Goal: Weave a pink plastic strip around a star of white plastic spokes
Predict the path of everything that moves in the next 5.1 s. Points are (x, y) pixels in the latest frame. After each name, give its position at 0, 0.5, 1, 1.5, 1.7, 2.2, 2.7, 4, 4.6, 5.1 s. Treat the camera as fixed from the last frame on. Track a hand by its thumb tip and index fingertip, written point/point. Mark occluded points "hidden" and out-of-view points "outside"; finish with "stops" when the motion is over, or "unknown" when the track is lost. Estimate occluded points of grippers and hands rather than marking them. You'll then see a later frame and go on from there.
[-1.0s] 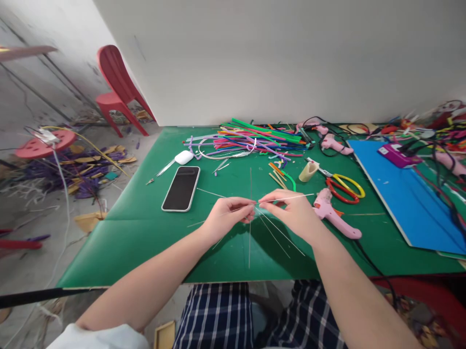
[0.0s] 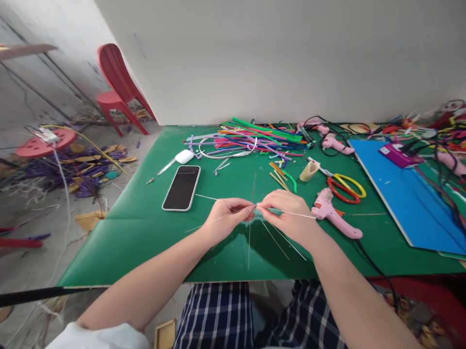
star of white plastic spokes: (256, 206) (256, 206) (259, 209) (259, 210) (262, 210) (251, 192) (257, 190) (246, 197) (248, 201) (249, 201)
left hand: (257, 209)/(258, 211) (257, 209)/(257, 211) (261, 213)/(261, 213) (261, 217)/(263, 212) (259, 218)/(262, 210) (250, 200)/(250, 195) (235, 217)/(247, 185) (248, 196)/(245, 197) (249, 199)/(248, 201) (249, 200)/(248, 202)
right hand: (261, 208)/(260, 213) (261, 208)/(258, 213) (264, 207)/(259, 209) (261, 209)/(259, 212) (265, 204)/(263, 207) (263, 204)/(255, 200) (267, 200)/(262, 199) (263, 203)/(260, 199) (253, 203)/(249, 207) (255, 205)/(249, 209)

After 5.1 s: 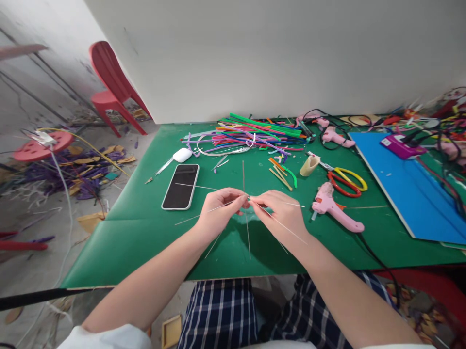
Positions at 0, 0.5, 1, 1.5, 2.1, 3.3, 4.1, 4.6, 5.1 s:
star of white plastic spokes: (248, 198) (248, 196) (246, 187) (255, 186) (256, 199) (256, 209) (256, 208) (253, 199) (252, 199)
left hand: (249, 196)/(247, 199) (247, 193)/(247, 195) (244, 190)/(246, 185) (248, 202)/(252, 185) (244, 201)/(255, 193) (256, 210)/(256, 210) (256, 207)/(256, 208) (253, 199)/(253, 197) (252, 199)/(251, 200)
right hand: (255, 202)/(249, 206) (255, 201)/(248, 200) (253, 199)/(247, 191) (264, 191)/(262, 185) (266, 199)/(262, 198) (262, 213)/(259, 216) (266, 209)/(258, 210) (260, 200)/(257, 199) (257, 201)/(254, 202)

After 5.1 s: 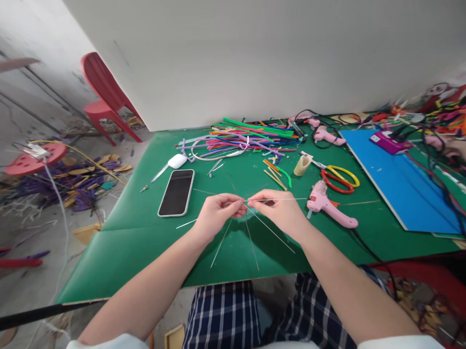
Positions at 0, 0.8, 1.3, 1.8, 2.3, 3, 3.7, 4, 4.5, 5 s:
star of white plastic spokes: (245, 202) (245, 203) (238, 194) (242, 190) (249, 191) (245, 198) stops
left hand: (246, 201)/(245, 203) (246, 202)/(244, 203) (238, 194)/(239, 194) (242, 202)/(243, 185) (234, 213)/(245, 184) (242, 197)/(243, 195) (242, 198)/(242, 200) stops
right hand: (251, 203)/(247, 204) (249, 205)/(247, 207) (253, 205)/(244, 196) (253, 194)/(249, 189) (262, 187)/(257, 186) (253, 200)/(247, 198) (252, 204)/(243, 201) (251, 206)/(241, 201) (252, 205)/(242, 201) (250, 207)/(244, 204)

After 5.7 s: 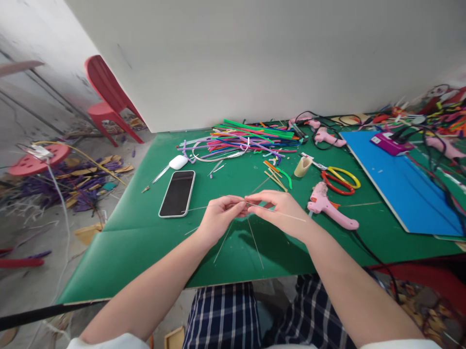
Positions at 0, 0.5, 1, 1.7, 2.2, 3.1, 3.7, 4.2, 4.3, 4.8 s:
star of white plastic spokes: (245, 202) (244, 203) (242, 196) (248, 194) (248, 202) (249, 205) (249, 206) (248, 206) (248, 206) (256, 217)
left hand: (247, 203)/(247, 203) (248, 204)/(248, 205) (240, 196)/(243, 195) (238, 207)/(248, 191) (248, 206)/(250, 205) (249, 207)/(250, 205) (249, 207)/(249, 207) (249, 207)/(249, 207) (249, 207)/(249, 207) (253, 221)/(259, 219)
right hand: (251, 208)/(243, 202) (250, 213)/(242, 204) (252, 208)/(242, 195) (258, 192)/(254, 192) (254, 204)/(249, 203) (254, 207)/(250, 207) (255, 209)/(248, 210) (253, 211)/(247, 212) (254, 210)/(247, 212) (268, 223)/(256, 217)

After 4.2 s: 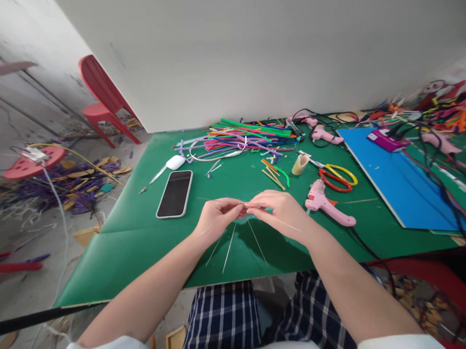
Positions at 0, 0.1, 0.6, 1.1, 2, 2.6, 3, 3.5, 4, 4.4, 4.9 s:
star of white plastic spokes: (245, 206) (244, 206) (253, 216) (253, 219) (251, 215) (250, 207) (245, 202) (249, 197) (246, 203) stops
left hand: (245, 206)/(246, 206) (245, 207)/(246, 206) (249, 220)/(255, 217) (252, 222)/(257, 225) (252, 219)/(255, 221) (249, 210)/(250, 207) (244, 202)/(247, 199) (242, 208)/(250, 198) (247, 206)/(248, 205) stops
right hand: (249, 210)/(244, 211) (251, 210)/(243, 211) (263, 222)/(252, 216) (256, 223)/(254, 225) (256, 215)/(254, 219) (256, 210)/(250, 211) (254, 206)/(247, 203) (255, 195)/(251, 198) (251, 203)/(246, 205) (249, 205)/(246, 208) (249, 208)/(246, 212)

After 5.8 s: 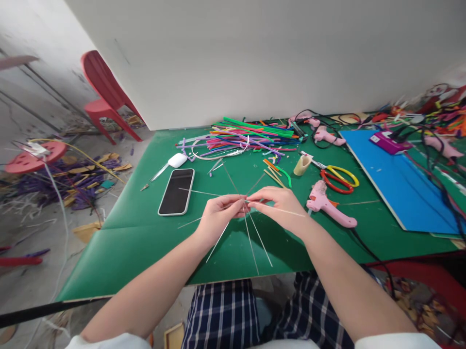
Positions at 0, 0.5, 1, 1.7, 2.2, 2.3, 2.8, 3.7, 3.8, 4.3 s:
star of white plastic spokes: (246, 199) (253, 191) (248, 198) (245, 201) (246, 200) (246, 198) (246, 203) (250, 188) (249, 190) (253, 195)
left hand: (246, 200)/(248, 198) (250, 214)/(250, 188) (248, 203)/(250, 199) (246, 204)/(246, 204) (247, 204)/(248, 202) (246, 203)/(247, 197) (245, 212)/(245, 190) (233, 193)/(237, 184) (236, 196)/(239, 183) (239, 199)/(236, 176)
right hand: (251, 204)/(246, 204) (260, 190)/(256, 190) (253, 199)/(248, 200) (249, 204)/(247, 207) (250, 202)/(246, 203) (251, 202)/(247, 200) (256, 204)/(255, 207) (255, 197)/(255, 199) (256, 198)/(259, 202) (269, 189)/(266, 186)

